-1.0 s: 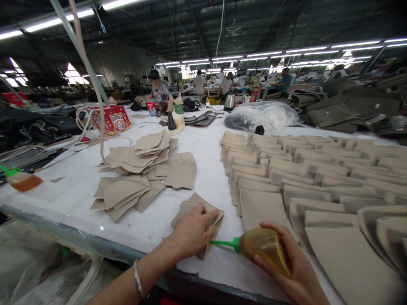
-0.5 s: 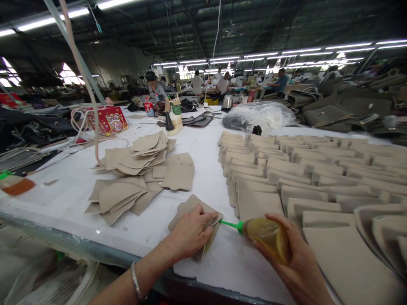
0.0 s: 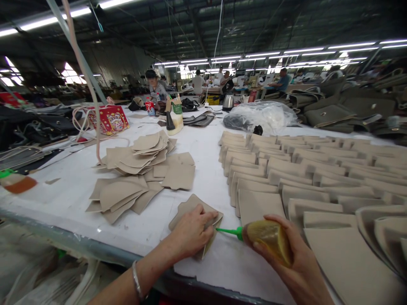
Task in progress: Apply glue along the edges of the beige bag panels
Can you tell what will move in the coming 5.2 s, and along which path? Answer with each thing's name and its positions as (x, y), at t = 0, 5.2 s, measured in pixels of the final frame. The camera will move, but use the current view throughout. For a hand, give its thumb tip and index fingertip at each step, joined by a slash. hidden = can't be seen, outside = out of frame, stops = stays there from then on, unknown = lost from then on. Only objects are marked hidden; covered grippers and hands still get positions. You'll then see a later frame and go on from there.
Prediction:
amber glue bottle with green nozzle: (265, 240) (290, 230)
beige bag panel: (179, 176) (178, 209)
left hand: (210, 226)/(220, 216) (190, 215)/(196, 214)
right hand: (258, 235)/(266, 217) (292, 225)/(290, 206)

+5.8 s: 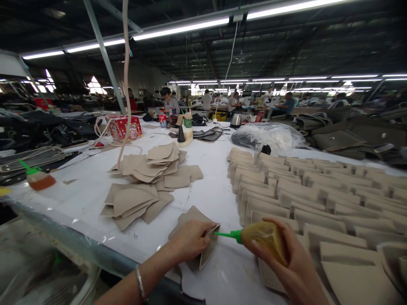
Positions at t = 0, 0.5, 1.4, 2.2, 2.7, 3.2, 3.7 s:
amber glue bottle with green nozzle: (262, 241) (257, 238) (262, 241) (256, 259) (258, 261) (255, 265) (258, 259)
left hand: (204, 238)/(222, 229) (208, 242)/(221, 238) (209, 243)/(223, 233) (207, 239)/(221, 228) stops
right hand: (256, 237)/(264, 221) (249, 236)/(256, 219) (256, 236)/(262, 223) (252, 252)/(257, 235) (252, 260)/(257, 242) stops

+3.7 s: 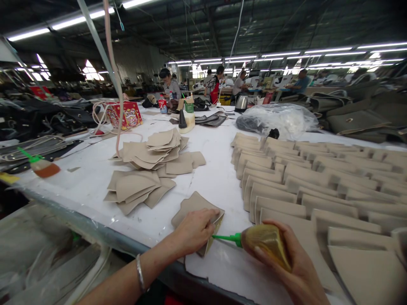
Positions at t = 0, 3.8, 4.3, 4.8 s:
amber glue bottle with green nozzle: (263, 244) hidden (344, 261) (330, 257)
beige bag panel: (198, 219) (221, 140) stops
beige bag panel: (197, 158) (203, 156) (206, 220) (200, 212)
left hand: (212, 223)/(222, 212) (190, 146)/(196, 138) (220, 224)/(216, 210) (217, 226)/(219, 219)

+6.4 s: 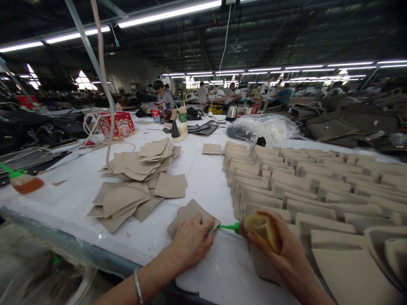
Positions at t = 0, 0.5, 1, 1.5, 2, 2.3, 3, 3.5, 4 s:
amber glue bottle with green nozzle: (259, 232) (260, 238) (259, 243) (260, 244) (250, 268) (250, 269) (252, 267) (255, 260) (258, 242)
right hand: (252, 231)/(258, 215) (256, 236)/(260, 220) (254, 240)/(258, 221) (254, 247)/(260, 229) (247, 262)/(251, 240) (246, 264)/(251, 241) (248, 265)/(252, 242) (249, 261)/(254, 240) (252, 244)/(259, 225)

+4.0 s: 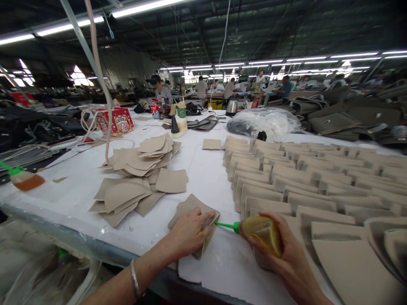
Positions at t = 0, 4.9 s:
amber glue bottle with green nozzle: (260, 234) (327, 259)
beige bag panel: (194, 221) (211, 144)
beige bag panel: (171, 181) (203, 223)
left hand: (208, 224)/(217, 214) (214, 226)/(209, 209)
right hand: (254, 235)/(260, 217) (337, 255)/(311, 236)

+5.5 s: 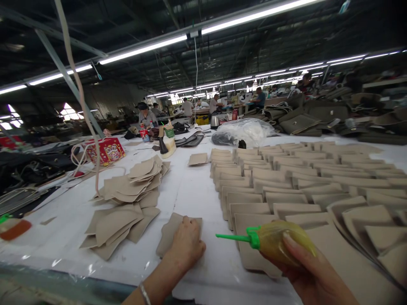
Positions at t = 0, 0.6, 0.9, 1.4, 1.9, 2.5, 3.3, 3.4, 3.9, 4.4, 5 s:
amber glue bottle with green nozzle: (285, 244) (255, 233) (243, 229) (228, 224) (231, 225) (229, 238) (230, 245) (230, 246) (227, 254) (231, 249) (234, 232)
left hand: (198, 242)/(197, 231) (193, 237)/(200, 230) (194, 237)/(207, 224) (194, 239)/(206, 228) (196, 240)/(207, 230) (195, 238)/(206, 229) stops

